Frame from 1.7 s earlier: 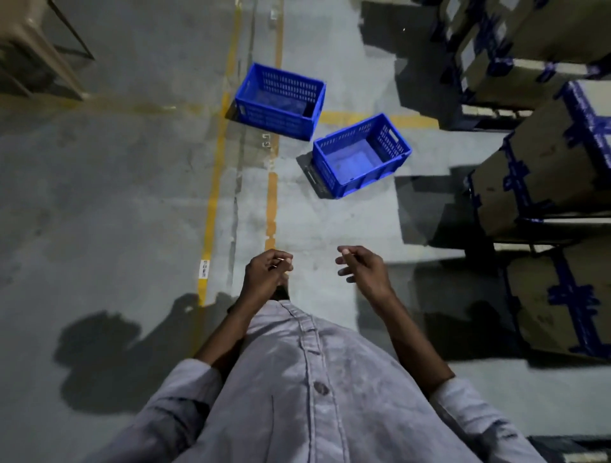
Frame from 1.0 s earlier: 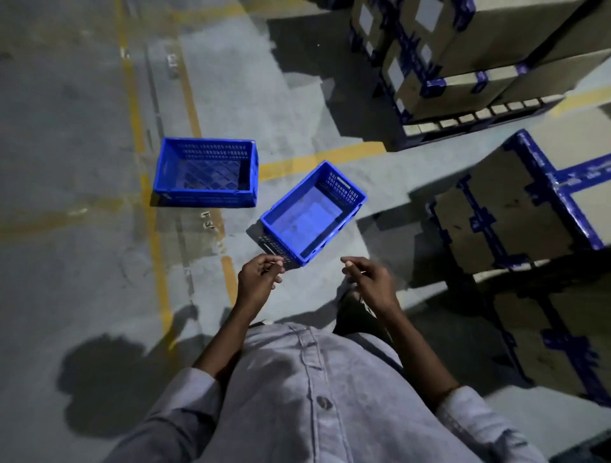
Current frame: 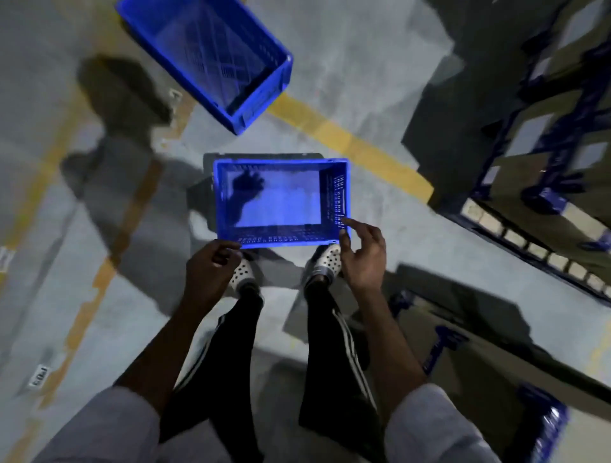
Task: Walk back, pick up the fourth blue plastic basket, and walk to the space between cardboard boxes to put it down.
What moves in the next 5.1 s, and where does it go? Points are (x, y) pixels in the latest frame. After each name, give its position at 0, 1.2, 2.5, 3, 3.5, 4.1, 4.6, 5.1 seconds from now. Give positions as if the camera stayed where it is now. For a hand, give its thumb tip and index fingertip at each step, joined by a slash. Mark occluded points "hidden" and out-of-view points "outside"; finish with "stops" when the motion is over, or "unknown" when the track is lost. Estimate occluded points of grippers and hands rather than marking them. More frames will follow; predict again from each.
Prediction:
blue plastic basket with solid bottom: (282, 202) (278, 209) (309, 153) (356, 159) (252, 315) outside outside outside
left hand: (240, 251)/(239, 246) (214, 201)/(189, 181) (118, 18)/outside outside (335, 106)/(389, 85) outside outside outside
right hand: (345, 229)/(345, 217) (344, 204)/(364, 180) (478, 215)/(550, 162) (512, 301)/(604, 286) outside outside outside outside

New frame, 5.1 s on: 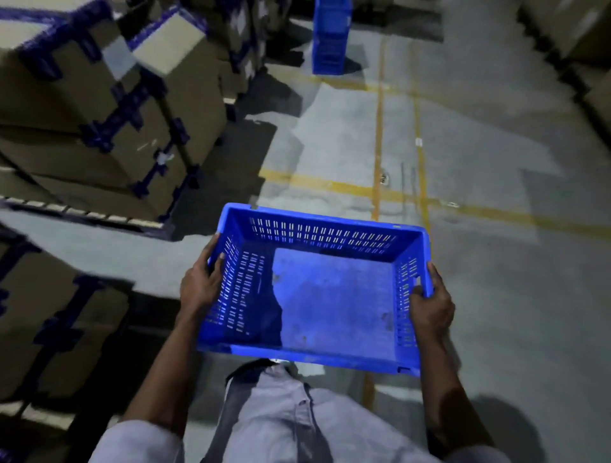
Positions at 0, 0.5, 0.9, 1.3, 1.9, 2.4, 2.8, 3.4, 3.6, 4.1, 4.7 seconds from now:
blue plastic basket with solid bottom: (318, 289) (342, 205) (363, 147) (369, 96) (377, 45) (383, 15) (375, 3) outside outside outside outside
left hand: (224, 252)/(218, 232) (275, 162)/(274, 146) (307, 112)/(305, 100) (320, 69)/(316, 59) (336, 22)/(332, 15) (345, 0)/outside outside outside outside outside outside
right hand: (418, 284)/(430, 263) (431, 224)/(449, 207) (436, 160)/(449, 145) (432, 101)/(444, 88) (430, 51)/(438, 41) (427, 17)/(433, 8) (415, 2)/outside outside outside outside outside

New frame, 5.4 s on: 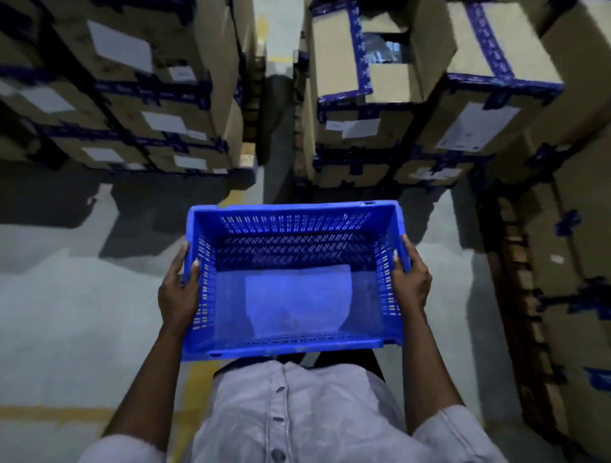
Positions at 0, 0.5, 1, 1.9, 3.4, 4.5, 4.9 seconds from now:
blue plastic basket with solid bottom: (294, 280) (294, 261) (291, 245) (287, 245) (289, 245) (286, 239) (275, 237)
left hand: (197, 259)/(182, 243) (205, 281)/(187, 274) (211, 270)/(193, 263) (207, 266)/(189, 257) (208, 236)/(195, 223) (205, 221)/(196, 206) (194, 237)/(179, 222)
right hand: (398, 255)/(407, 234) (363, 214)/(362, 193) (355, 202)/(352, 183) (355, 208)/(352, 186) (367, 228)/(371, 205) (368, 235)/(376, 215) (353, 216)/(356, 195)

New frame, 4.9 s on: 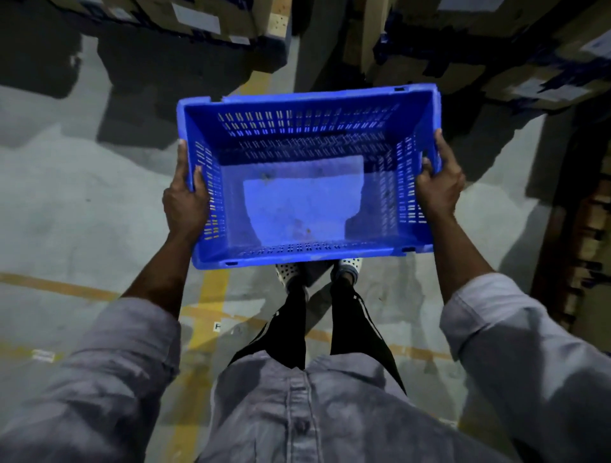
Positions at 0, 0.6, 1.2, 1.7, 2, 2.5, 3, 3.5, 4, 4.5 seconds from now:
blue plastic basket with solid bottom: (311, 179) (323, 195) (322, 188) (318, 187) (317, 186) (320, 196) (319, 187) (320, 194) (321, 197) (323, 186)
left hand: (198, 164)/(177, 138) (210, 170)/(192, 142) (209, 159)/(191, 133) (204, 157)/(185, 131) (207, 161)/(187, 134) (208, 165)/(189, 139) (210, 159)/(193, 129) (212, 191)/(194, 155) (216, 193)/(200, 154) (218, 187)/(204, 146)
right hand: (428, 162)/(444, 129) (436, 187)/(454, 155) (437, 180)/(458, 150) (435, 183)/(457, 153) (431, 177)/(451, 144) (435, 189)/(457, 160) (437, 176)/(459, 146) (428, 194)/(461, 156) (426, 210)/(464, 172) (430, 211)/(466, 170)

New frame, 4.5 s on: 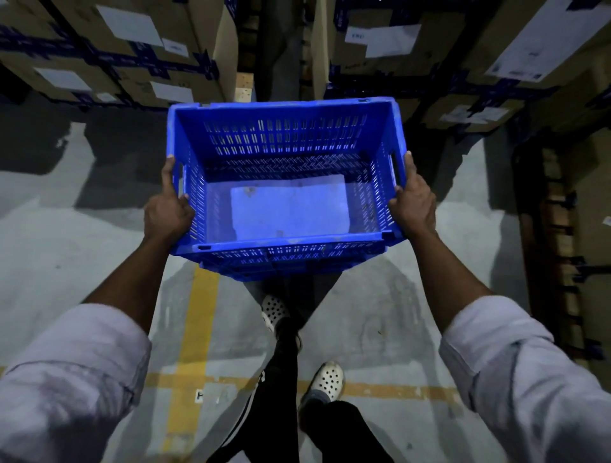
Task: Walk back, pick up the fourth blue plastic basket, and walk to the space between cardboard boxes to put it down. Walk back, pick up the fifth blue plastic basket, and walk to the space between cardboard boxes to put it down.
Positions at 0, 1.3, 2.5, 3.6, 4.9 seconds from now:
blue plastic basket with solid bottom: (287, 182) (284, 168) (290, 142) (312, 187) (255, 246)
left hand: (186, 196)/(170, 155) (186, 204)/(169, 165) (202, 179)/(178, 144) (266, 268)/(230, 250) outside
right hand: (393, 195)/(414, 150) (390, 184)/(410, 153) (383, 163)/(396, 118) (372, 257)/(388, 221) outside/(102, 462)

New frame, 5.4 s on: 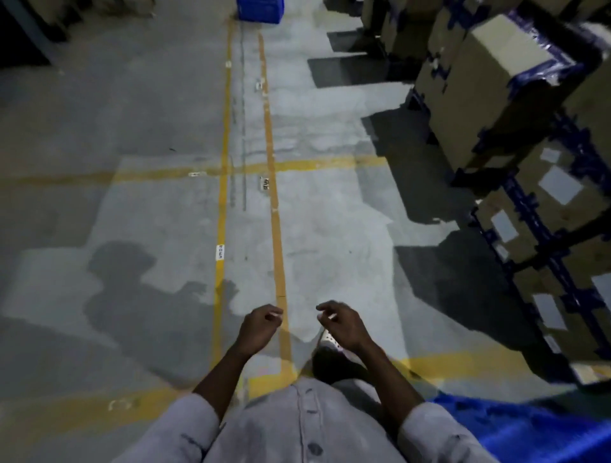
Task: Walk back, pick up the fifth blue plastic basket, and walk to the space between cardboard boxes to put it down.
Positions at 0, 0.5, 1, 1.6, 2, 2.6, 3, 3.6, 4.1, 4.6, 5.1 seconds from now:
left hand: (282, 314)/(284, 312) (268, 200)/(270, 195) (239, 112)/(240, 112) (230, 58)/(231, 60) (222, 34)/(223, 33) outside outside outside outside outside outside
right hand: (319, 312)/(317, 307) (300, 186)/(299, 185) (265, 115)/(265, 115) (259, 43)/(260, 51) (244, 20)/(244, 22) outside outside outside outside outside outside

